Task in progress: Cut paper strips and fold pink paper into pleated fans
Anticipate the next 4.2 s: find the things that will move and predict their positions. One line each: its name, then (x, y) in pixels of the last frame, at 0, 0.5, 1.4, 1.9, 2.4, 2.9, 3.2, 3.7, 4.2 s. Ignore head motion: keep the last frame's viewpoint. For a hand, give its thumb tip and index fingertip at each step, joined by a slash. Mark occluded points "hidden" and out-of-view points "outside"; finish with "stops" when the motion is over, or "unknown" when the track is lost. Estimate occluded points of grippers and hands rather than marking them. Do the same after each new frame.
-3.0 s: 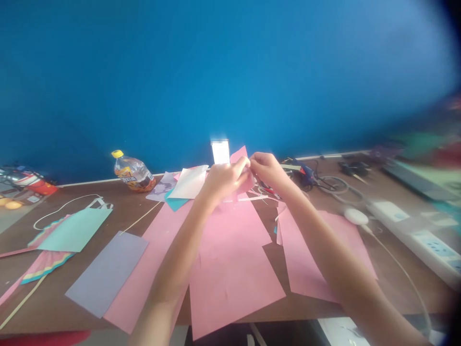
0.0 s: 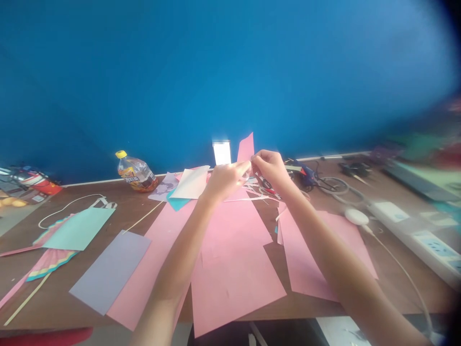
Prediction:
small pink paper sheet with taped edges: (245, 154) (234, 155) (245, 175) (245, 183) (249, 180) (251, 189) (250, 191) (253, 186) (251, 187)
left hand: (245, 173)/(247, 175) (241, 165)/(241, 162) (243, 155)/(241, 157) (248, 157)/(241, 164) (247, 157)/(243, 160) (251, 159)/(246, 164) (246, 162)/(243, 166) (246, 162)/(240, 170) (247, 164)/(241, 171)
right hand: (254, 159)/(256, 165) (244, 160)/(240, 160) (260, 158)/(254, 160) (257, 158)/(252, 162) (254, 156)/(249, 161) (251, 155)/(247, 157) (249, 157)/(246, 161) (255, 152)/(253, 156) (257, 150)/(256, 155)

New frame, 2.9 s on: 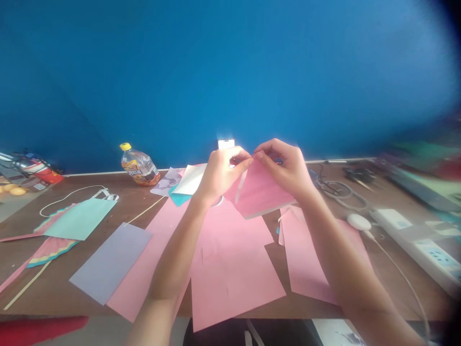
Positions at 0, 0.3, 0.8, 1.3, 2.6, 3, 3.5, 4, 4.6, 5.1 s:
left hand: (260, 158)/(254, 163) (255, 161)/(250, 165) (255, 161)/(247, 168) (256, 163)/(249, 170) (253, 165)/(250, 171) (258, 167)/(251, 173) (255, 169)/(247, 176) (253, 163)/(245, 175) (250, 162)/(242, 172) (255, 161)/(244, 169)
right hand: (260, 154)/(255, 156) (257, 156)/(254, 160) (265, 151)/(262, 155) (266, 150)/(265, 154) (264, 151)/(263, 156) (259, 160)/(261, 158) (262, 157)/(256, 149) (265, 152)/(265, 136) (263, 152)/(264, 138) (261, 156)/(261, 139)

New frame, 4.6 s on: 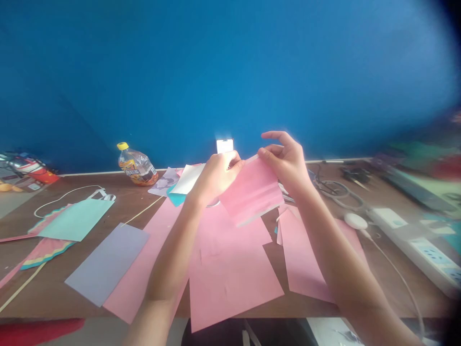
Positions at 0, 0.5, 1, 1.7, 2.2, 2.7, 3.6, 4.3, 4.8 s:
small pink paper sheet with taped edges: (251, 190) (253, 189) (254, 187) (250, 193) (247, 154) (255, 149) (251, 148) (242, 186) (257, 172)
left hand: (248, 162)/(241, 173) (253, 161)/(242, 169) (250, 164)/(242, 170) (243, 162)/(241, 169) (255, 167)/(247, 174) (260, 170)/(250, 177) (262, 167)/(250, 175) (249, 156)/(241, 166) (249, 163)/(244, 166)
right hand: (261, 153)/(262, 139) (259, 156)/(259, 139) (264, 156)/(263, 142) (256, 160)/(254, 149) (252, 161)/(256, 152) (262, 158)/(261, 149) (261, 154)/(261, 146) (253, 153)/(252, 159) (265, 150)/(263, 153)

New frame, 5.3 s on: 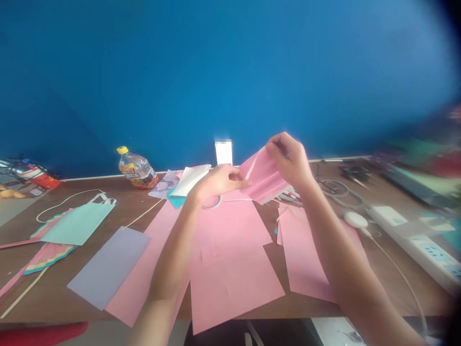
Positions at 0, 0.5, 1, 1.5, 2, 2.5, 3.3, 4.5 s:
small pink paper sheet with taped edges: (265, 175) (257, 179) (256, 180) (256, 182) (256, 181) (256, 182) (257, 188) (257, 186)
left hand: (253, 185)/(240, 187) (260, 160)/(253, 164) (255, 157)/(249, 169) (257, 157)/(250, 155) (256, 157)/(254, 157) (256, 157)/(254, 160) (257, 158)/(257, 159) (257, 159)/(251, 168)
right hand: (272, 146)/(270, 149) (262, 150)/(259, 155) (261, 151)/(259, 156) (264, 148)/(262, 154) (263, 149)/(261, 155) (262, 150)/(261, 155) (262, 151)/(258, 156) (260, 150)/(256, 152)

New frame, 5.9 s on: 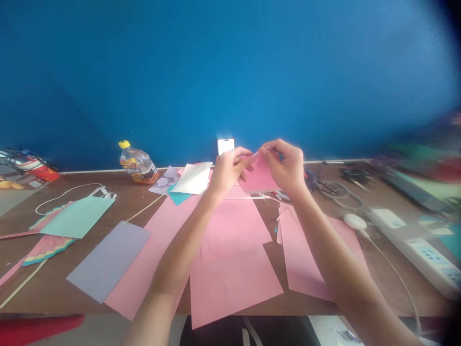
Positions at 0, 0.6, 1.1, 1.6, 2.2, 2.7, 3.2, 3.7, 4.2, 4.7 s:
right hand: (263, 149)/(261, 154) (262, 149)/(260, 156) (268, 146)/(267, 150) (268, 147)/(266, 151) (267, 148)/(266, 151) (267, 146)/(265, 151) (266, 147)/(265, 151) (263, 151)/(263, 153) (266, 151)/(266, 144) (276, 145)/(277, 142)

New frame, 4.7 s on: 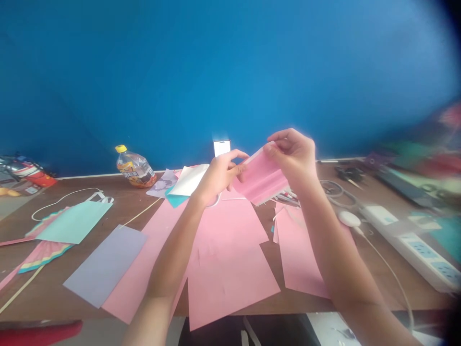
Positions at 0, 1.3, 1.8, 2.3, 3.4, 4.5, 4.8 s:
small pink paper sheet with taped edges: (260, 176) (262, 175) (262, 178) (258, 172) (252, 184) (232, 214) (239, 209)
left hand: (254, 164)/(250, 160) (249, 161)/(249, 165) (248, 164)/(247, 172) (239, 165)/(239, 171) (237, 170)/(232, 177) (240, 181)/(239, 183) (235, 178)/(231, 186)
right hand: (267, 147)/(269, 144) (268, 146)/(271, 145) (271, 144)/(271, 141) (274, 144)/(272, 130) (256, 160)/(254, 165) (240, 182)/(243, 184) (244, 176)/(246, 178)

